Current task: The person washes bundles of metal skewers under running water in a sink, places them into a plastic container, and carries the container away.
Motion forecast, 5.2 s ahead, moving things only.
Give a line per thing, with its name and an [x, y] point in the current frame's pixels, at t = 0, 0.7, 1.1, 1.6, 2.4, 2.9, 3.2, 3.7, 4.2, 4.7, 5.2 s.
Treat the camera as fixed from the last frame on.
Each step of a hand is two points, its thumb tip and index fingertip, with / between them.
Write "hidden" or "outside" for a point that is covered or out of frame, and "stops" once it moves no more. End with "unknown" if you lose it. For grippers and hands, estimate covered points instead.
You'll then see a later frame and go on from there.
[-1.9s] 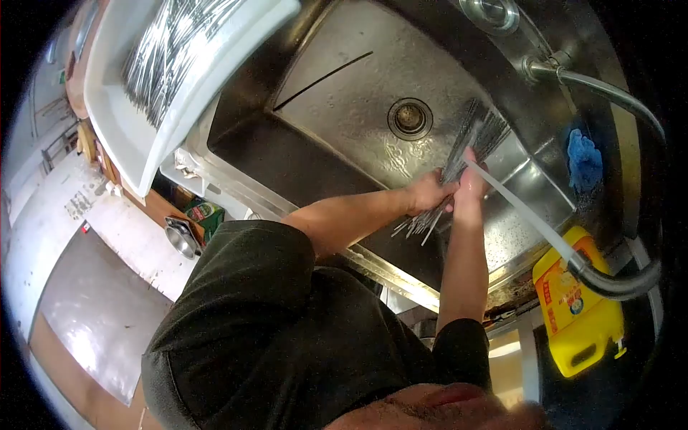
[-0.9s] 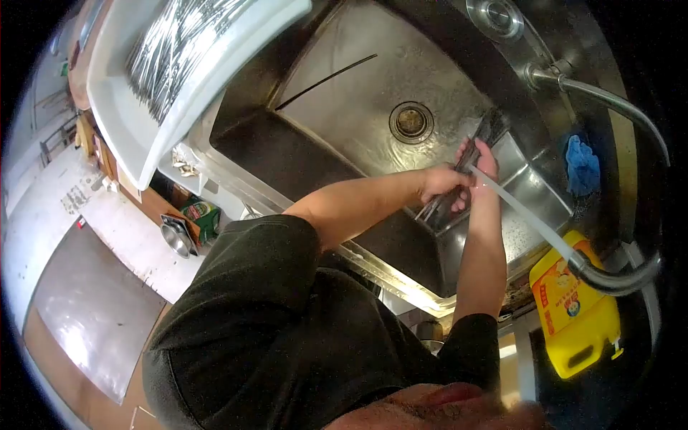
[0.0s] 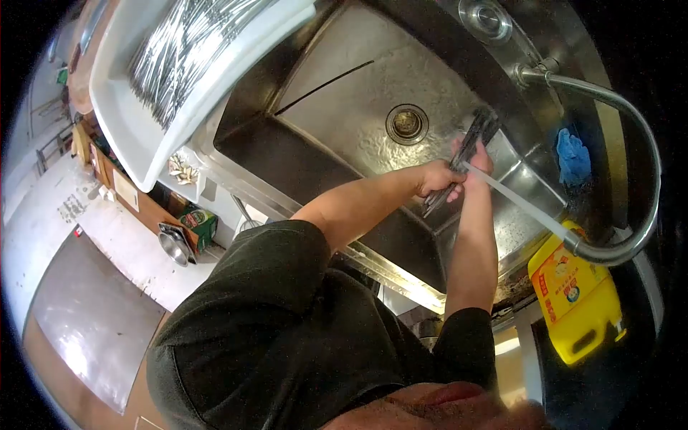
bundle of metal skewers: [462, 159] [427, 162] [427, 175] [443, 203] [436, 201] [420, 209] [139, 106] [156, 88] hidden hidden hidden
white plastic container of skewers: [183, 62] [183, 62] [183, 62] [183, 62] [183, 62] [183, 62] [183, 62] [183, 62] [183, 62] [193, 42] [165, 61]
metal faucet handle: [548, 67] [557, 80] [548, 66] [548, 66] [548, 66] [548, 66] [548, 66] [548, 66] [548, 66] hidden hidden
left hand: [465, 182]/[460, 187] [430, 186]/[424, 189] [433, 195]/[428, 205] [423, 272]/[411, 263] [231, 251]/[227, 225] [202, 250]/[202, 253] [190, 235]/[193, 238] [139, 195]/[144, 194] [136, 181]/[141, 181] [114, 127]/[120, 126] [112, 154]/[126, 150]
right hand: [478, 138]/[465, 137] [567, 106]/[561, 98] [561, 156]/[553, 144] [444, 204]/[448, 200] [436, 223]/[442, 206] [425, 250]/[446, 212] [163, 135]/[138, 97] [165, 89]/[150, 73] [376, 95]/[406, 85] outside unknown

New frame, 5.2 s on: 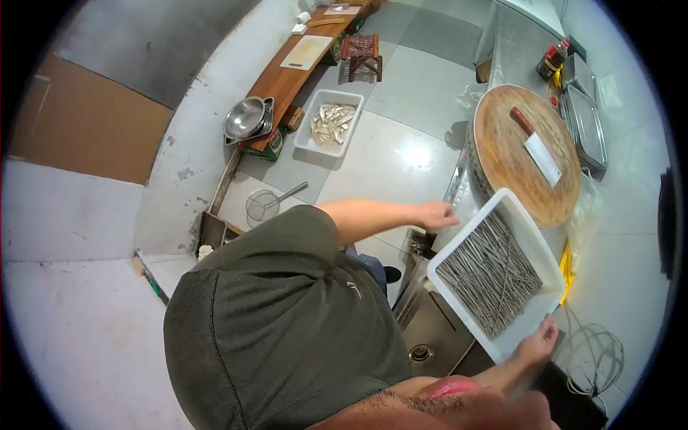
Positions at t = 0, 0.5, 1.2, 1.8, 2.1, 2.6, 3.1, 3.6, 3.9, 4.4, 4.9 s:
white plastic container of skewers: [495, 275] [502, 261] [502, 261] [502, 261] [502, 261] [502, 261] [498, 274] [488, 272] [477, 275] [453, 301] [457, 298]
left hand: [457, 223]/[447, 219] [295, 164]/[288, 168] [268, 171]/[266, 179] [299, 117]/[296, 121] [318, 82]/[315, 87] [383, 43]/[379, 45] [446, 108]/[443, 110] [486, 228]/[477, 227] [481, 219]/[474, 218] [502, 241]/[492, 230] [514, 230]/[503, 220]
right hand: [547, 320]/[547, 315] [364, 120]/[374, 87] outside outside outside [473, 96]/[492, 104] [508, 328]/[506, 348] [534, 326]/[538, 334] [515, 338]/[514, 345] [432, 379]/[424, 388] [433, 395]/[437, 400]

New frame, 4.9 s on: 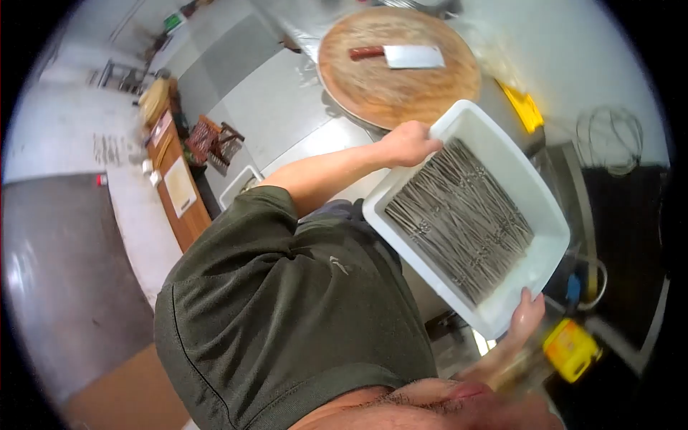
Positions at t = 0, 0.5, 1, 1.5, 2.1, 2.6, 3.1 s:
white plastic container of skewers: [464, 219] [468, 189] [457, 183] [452, 179] [467, 181] [562, 198] [582, 174]
left hand: [441, 145]/[427, 144] [393, 143]/[385, 148] [353, 188]/[342, 186] [364, 261]/[347, 246] [395, 186]/[363, 186] [594, 154]/[577, 152] [590, 100]/[579, 101]
right hand: [527, 293]/[534, 290] [581, 221]/[582, 212] [593, 204]/[588, 197] [592, 195]/[586, 184] [599, 225]/[596, 218] [605, 259]/[600, 261] [625, 232]/[619, 240]

